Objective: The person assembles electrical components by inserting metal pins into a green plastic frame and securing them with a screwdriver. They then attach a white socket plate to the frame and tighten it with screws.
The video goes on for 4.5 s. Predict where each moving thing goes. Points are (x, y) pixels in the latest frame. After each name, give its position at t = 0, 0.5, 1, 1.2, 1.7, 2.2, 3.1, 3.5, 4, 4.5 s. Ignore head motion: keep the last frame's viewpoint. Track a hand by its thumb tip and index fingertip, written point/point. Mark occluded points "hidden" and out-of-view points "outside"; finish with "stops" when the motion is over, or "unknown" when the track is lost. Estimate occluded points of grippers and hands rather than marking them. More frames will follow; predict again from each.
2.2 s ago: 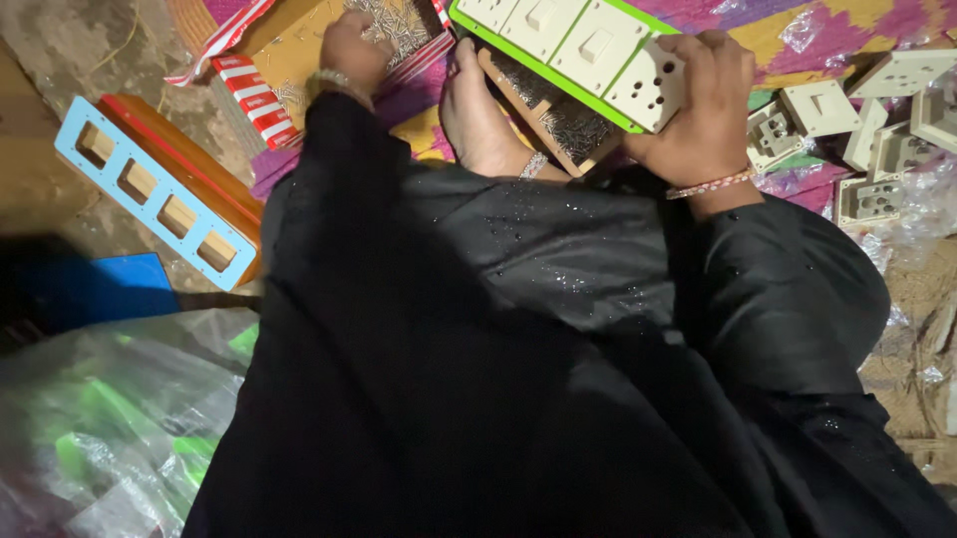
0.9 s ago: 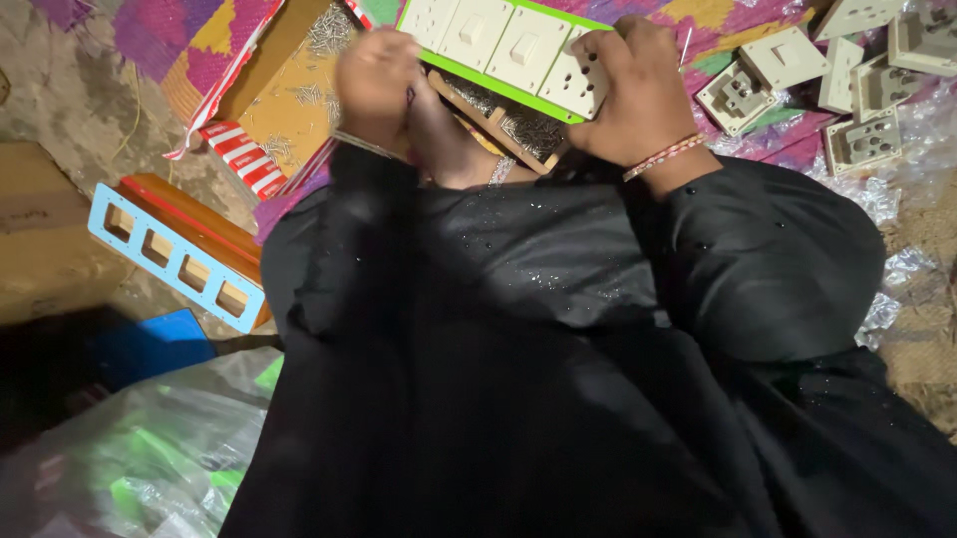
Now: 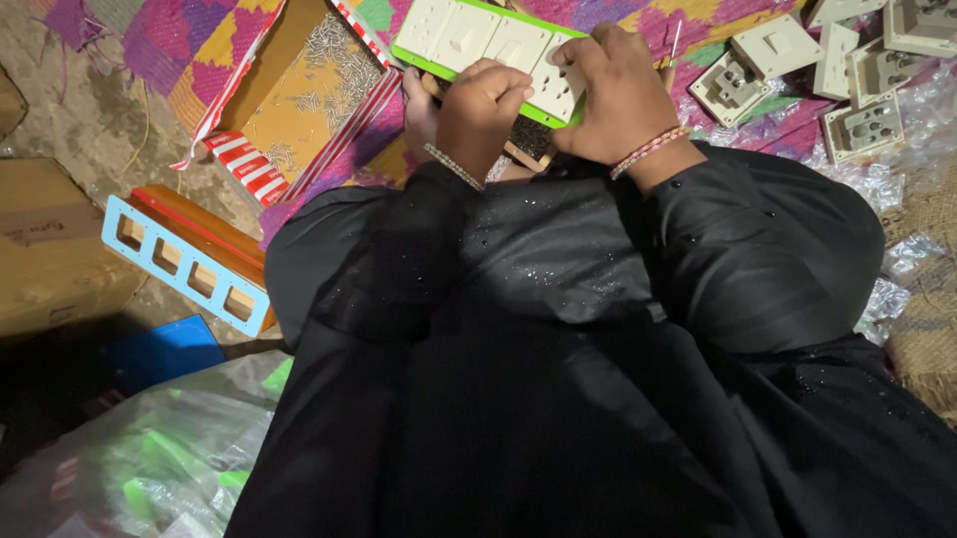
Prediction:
left hand: (499, 85)/(526, 93) (531, 99)/(510, 88) (517, 117)/(518, 89) (512, 120)/(518, 96) (357, 70)/(344, 62) (363, 77)/(368, 78) (539, 107)/(531, 104) (564, 109)/(559, 106) (461, 86)/(462, 77) (374, 81)/(353, 65)

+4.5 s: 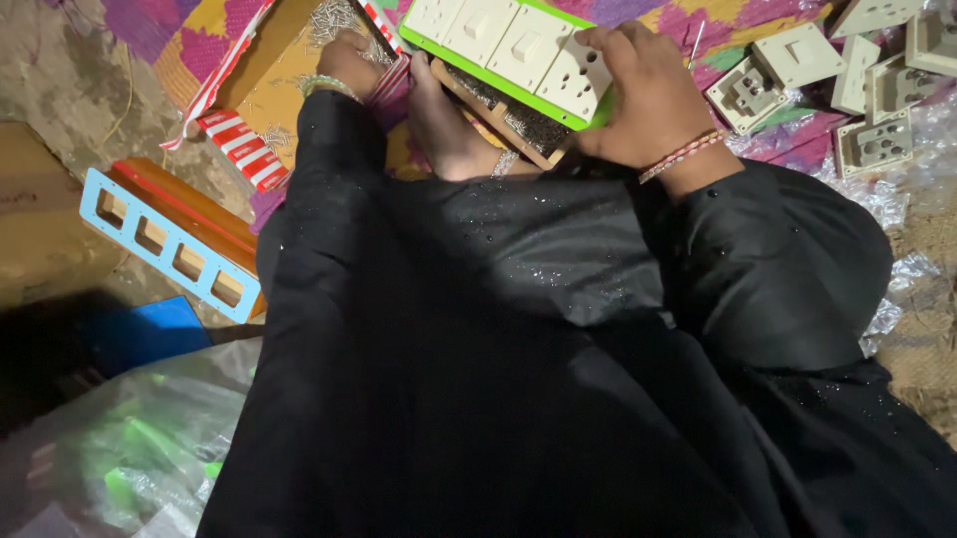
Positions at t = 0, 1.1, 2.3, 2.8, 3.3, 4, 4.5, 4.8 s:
left hand: (380, 68)/(358, 50) (347, 50)/(343, 42) (531, 55)/(545, 35) (533, 30)/(544, 4) (568, 22)/(558, 23) (551, 55)/(544, 32) (358, 76)/(331, 67) (367, 88)/(369, 91)
right hand: (584, 133)/(589, 39) (579, 135)/(586, 18) (575, 138)/(585, 18) (578, 132)/(583, 26) (576, 131)/(587, 4) stops

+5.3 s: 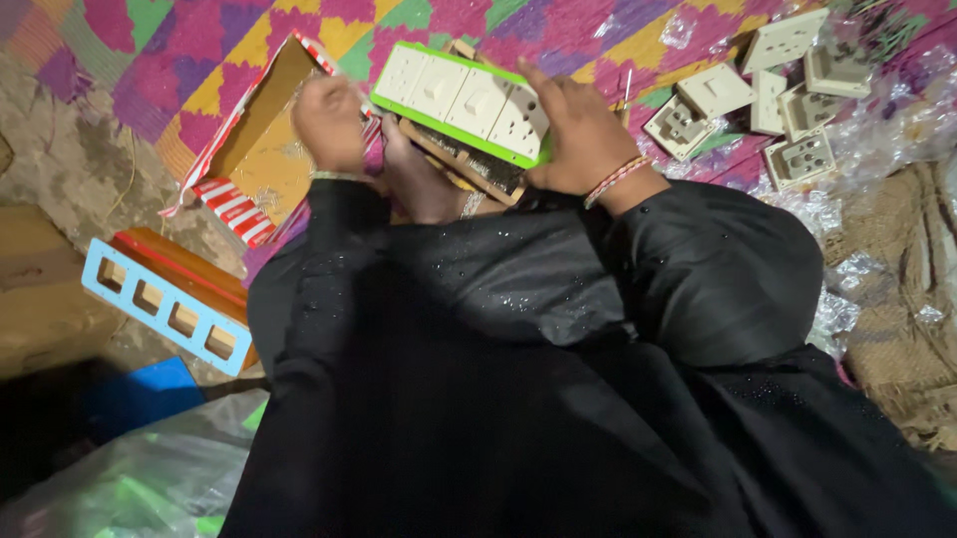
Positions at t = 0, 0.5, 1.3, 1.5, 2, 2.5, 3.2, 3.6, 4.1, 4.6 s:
green switch panel with white switches and socket: (462, 103) (455, 106) (463, 110) (460, 110) (452, 99) (460, 92) (470, 92) (473, 92) (488, 88) (493, 86)
left hand: (350, 86)/(345, 83) (528, 96)/(523, 94) (489, 132)/(484, 129) (442, 127)/(445, 145) (474, 130)/(485, 134) (475, 116)/(480, 120) (482, 101)/(488, 112) (472, 99)/(486, 117) (442, 113)/(433, 120) (457, 130)/(458, 133)
right hand: (530, 180)/(526, 60) (523, 181)/(529, 48) (531, 178)/(528, 59) (528, 182)/(523, 63) (526, 179)/(524, 83) (515, 184)/(499, 113) (527, 161)/(495, 104) (515, 161)/(496, 103) (523, 137)/(515, 84) (524, 132)/(515, 86)

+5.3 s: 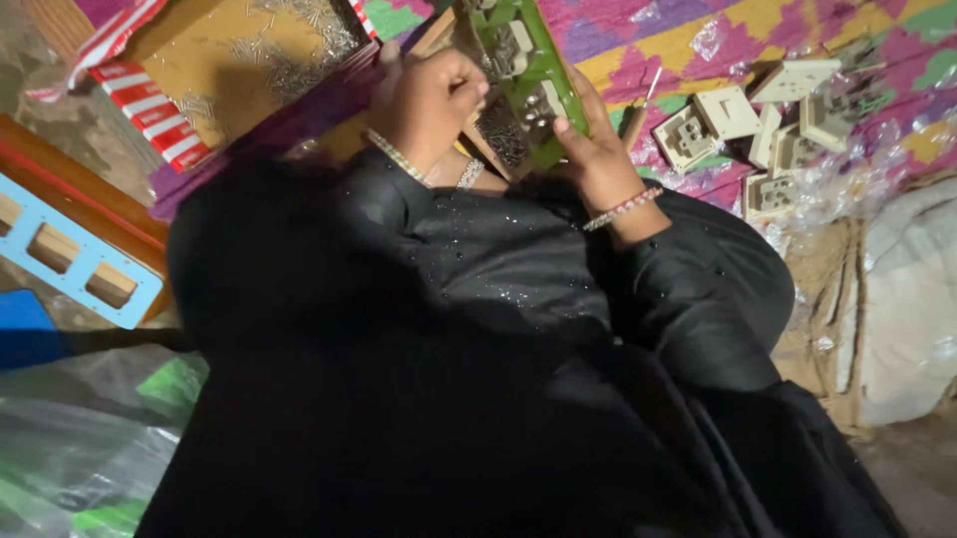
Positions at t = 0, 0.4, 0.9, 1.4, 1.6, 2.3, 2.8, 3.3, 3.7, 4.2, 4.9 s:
green switch panel with white switches and socket: (519, 63) (488, 63) (482, 73) (520, 51) (527, 54) (526, 60) (526, 64) (531, 59) (523, 61) stops
left hand: (474, 87)/(470, 94) (496, 89)/(501, 74) (493, 85)/(497, 76) (492, 81)/(493, 62) (497, 89)/(500, 47) (510, 92)/(516, 41) (522, 111)/(533, 66) (513, 102)/(514, 45) (507, 103)/(502, 32) (507, 101)/(506, 30) (503, 95)/(513, 44)
right hand: (552, 121)/(560, 63) (538, 134)/(544, 88) (546, 124)/(523, 103) (587, 94)/(532, 83) (594, 94)/(538, 82) (594, 97)/(546, 84) (594, 101)/(550, 86) (600, 96)/(551, 85) (585, 97)/(535, 92) stops

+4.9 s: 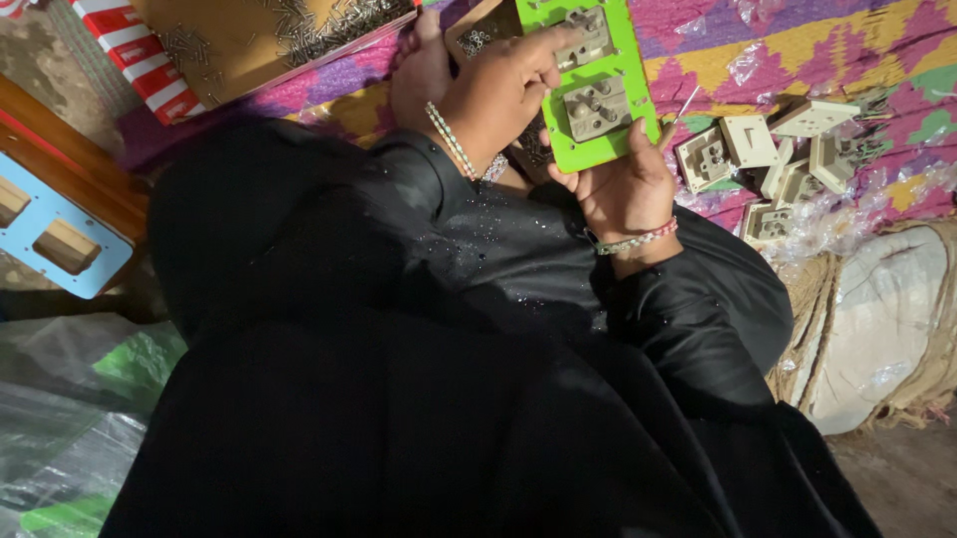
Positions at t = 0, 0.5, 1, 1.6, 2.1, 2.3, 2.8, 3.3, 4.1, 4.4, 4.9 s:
left hand: (549, 82)/(577, 30) (544, 79)/(577, 54) (548, 93)/(574, 60) (550, 84)/(569, 33) (550, 87)/(569, 40) (552, 83)/(571, 42) (555, 89)/(568, 51) (556, 80)/(550, 75) (557, 90)/(552, 84) (557, 93)/(554, 82) (560, 105)/(554, 96)
right hand: (648, 115)/(585, 91) (658, 111)/(594, 86) (660, 111)/(594, 87) (650, 113)/(586, 88) (641, 117)/(583, 95) (640, 116)/(584, 94) (638, 115)/(585, 92) (644, 113)/(591, 89) (650, 112)/(593, 88) (656, 108)/(587, 88) (659, 106)/(604, 82)

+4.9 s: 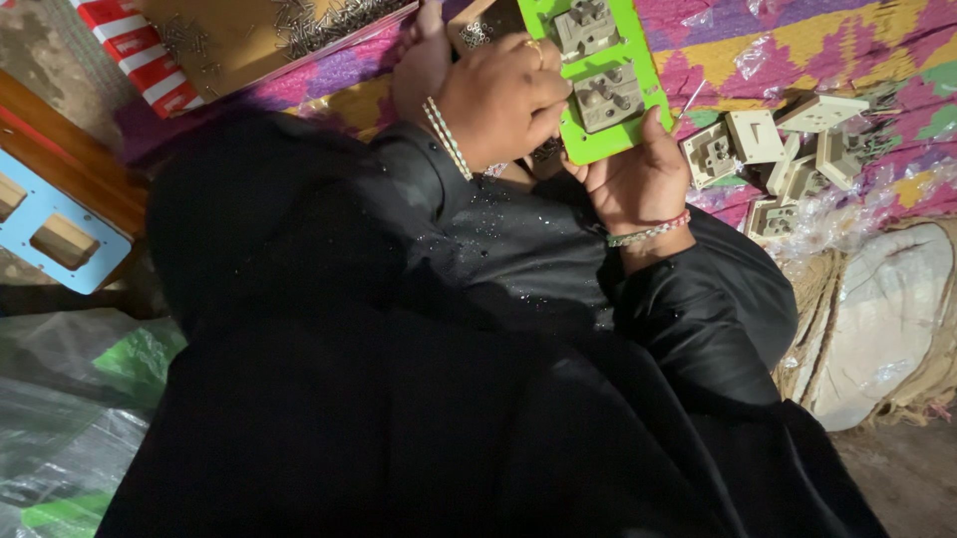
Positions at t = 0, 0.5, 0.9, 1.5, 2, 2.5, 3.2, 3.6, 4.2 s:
left hand: (562, 102)/(556, 93) (568, 92)/(564, 82) (557, 87)/(554, 79) (557, 88)/(556, 79) (555, 89)/(558, 79) (556, 82)/(550, 69) (545, 71)/(553, 60) (558, 82)/(556, 70) (547, 73)/(554, 58)
right hand: (663, 103)/(607, 79) (668, 102)/(606, 76) (654, 102)/(586, 81) (657, 102)/(590, 79) (655, 99)/(588, 78) (653, 99)/(588, 76) (651, 101)/(585, 80) (625, 101)/(588, 75) (609, 117)/(585, 78)

